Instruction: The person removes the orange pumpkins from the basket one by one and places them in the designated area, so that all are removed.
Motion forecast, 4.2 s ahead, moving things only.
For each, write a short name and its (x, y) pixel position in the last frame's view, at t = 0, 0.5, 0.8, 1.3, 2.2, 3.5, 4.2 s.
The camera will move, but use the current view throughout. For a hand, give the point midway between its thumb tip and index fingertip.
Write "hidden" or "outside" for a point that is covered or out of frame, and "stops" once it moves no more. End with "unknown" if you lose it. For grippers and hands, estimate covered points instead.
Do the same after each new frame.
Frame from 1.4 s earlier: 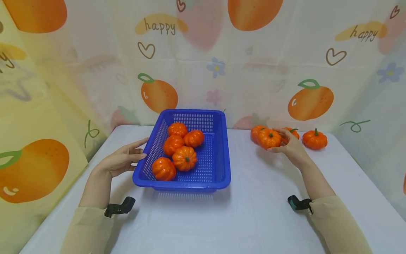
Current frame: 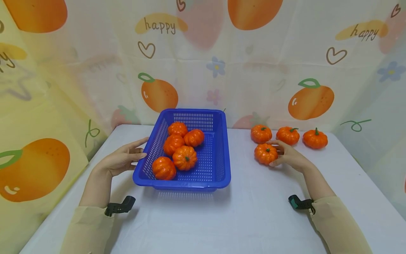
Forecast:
small orange pumpkin: (185, 158) (185, 158) (185, 158) (185, 158) (185, 158) (184, 158) (187, 166)
right hand: (264, 153) (262, 150) (264, 146) (261, 133) (212, 131) (180, 155) (185, 165)

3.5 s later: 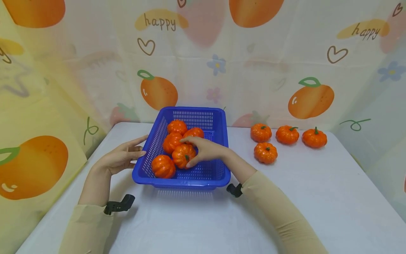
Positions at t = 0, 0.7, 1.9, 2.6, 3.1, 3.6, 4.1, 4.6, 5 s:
small orange pumpkin: (183, 156) (187, 165) (191, 140) (219, 122) (244, 120) (266, 125) (286, 129) (300, 135) (301, 139)
right hand: (180, 154) (184, 164) (184, 139) (216, 122) (240, 118) (263, 122) (283, 126) (297, 130) (299, 137)

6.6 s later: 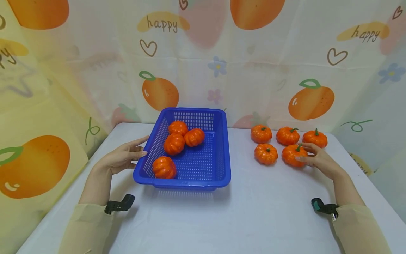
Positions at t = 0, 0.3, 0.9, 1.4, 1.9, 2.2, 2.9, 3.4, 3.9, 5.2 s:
small orange pumpkin: (164, 168) (164, 168) (164, 168) (164, 168) (164, 168) (164, 168) (164, 168) (164, 168) (163, 167) (187, 144)
right hand: (293, 149) (294, 145) (294, 130) (268, 126) (234, 130) (209, 136) (162, 142) (152, 160) (155, 168) (179, 144)

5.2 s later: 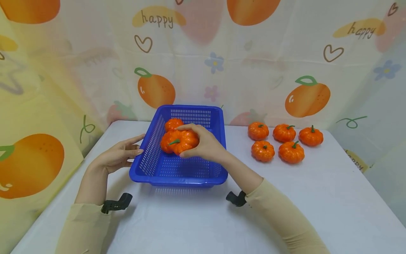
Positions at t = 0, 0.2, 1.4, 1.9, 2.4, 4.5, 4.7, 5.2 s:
small orange pumpkin: (184, 142) (197, 134) (263, 128) (294, 129) (319, 136) (321, 157) stops
left hand: (141, 142) (141, 143) (141, 143) (141, 143) (141, 143) (141, 143) (141, 143) (143, 131)
right hand: (176, 141) (190, 133) (258, 124) (290, 125) (314, 132) (322, 147) (330, 139) (292, 112)

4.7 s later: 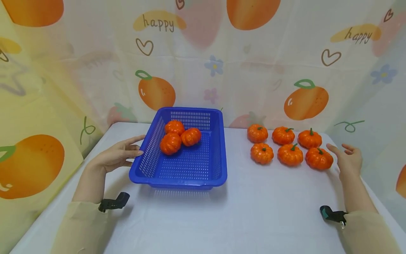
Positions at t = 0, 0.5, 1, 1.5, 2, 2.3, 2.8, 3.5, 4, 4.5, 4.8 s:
small orange pumpkin: (191, 137) (191, 137) (191, 137) (191, 137) (191, 137) (191, 137) (195, 141) (194, 135) (193, 108) (198, 97) (206, 95)
left hand: (141, 144) (143, 133) (146, 133) stops
right hand: (329, 142) (291, 115) (222, 93) (183, 97) (183, 116) (181, 128) (184, 140) (185, 133) (186, 104) (194, 92) (204, 90)

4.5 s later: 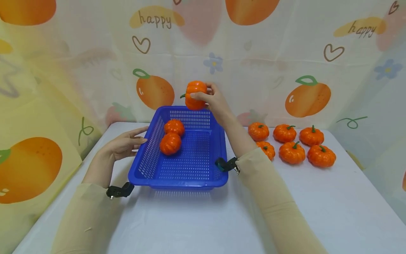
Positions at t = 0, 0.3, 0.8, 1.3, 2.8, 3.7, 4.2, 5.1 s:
small orange pumpkin: (197, 95) (204, 94) (235, 96) (255, 112) (274, 169) (272, 178) stops
right hand: (192, 90) (202, 89) (231, 92) (253, 109) (272, 167) (270, 174) (270, 173) (275, 167)

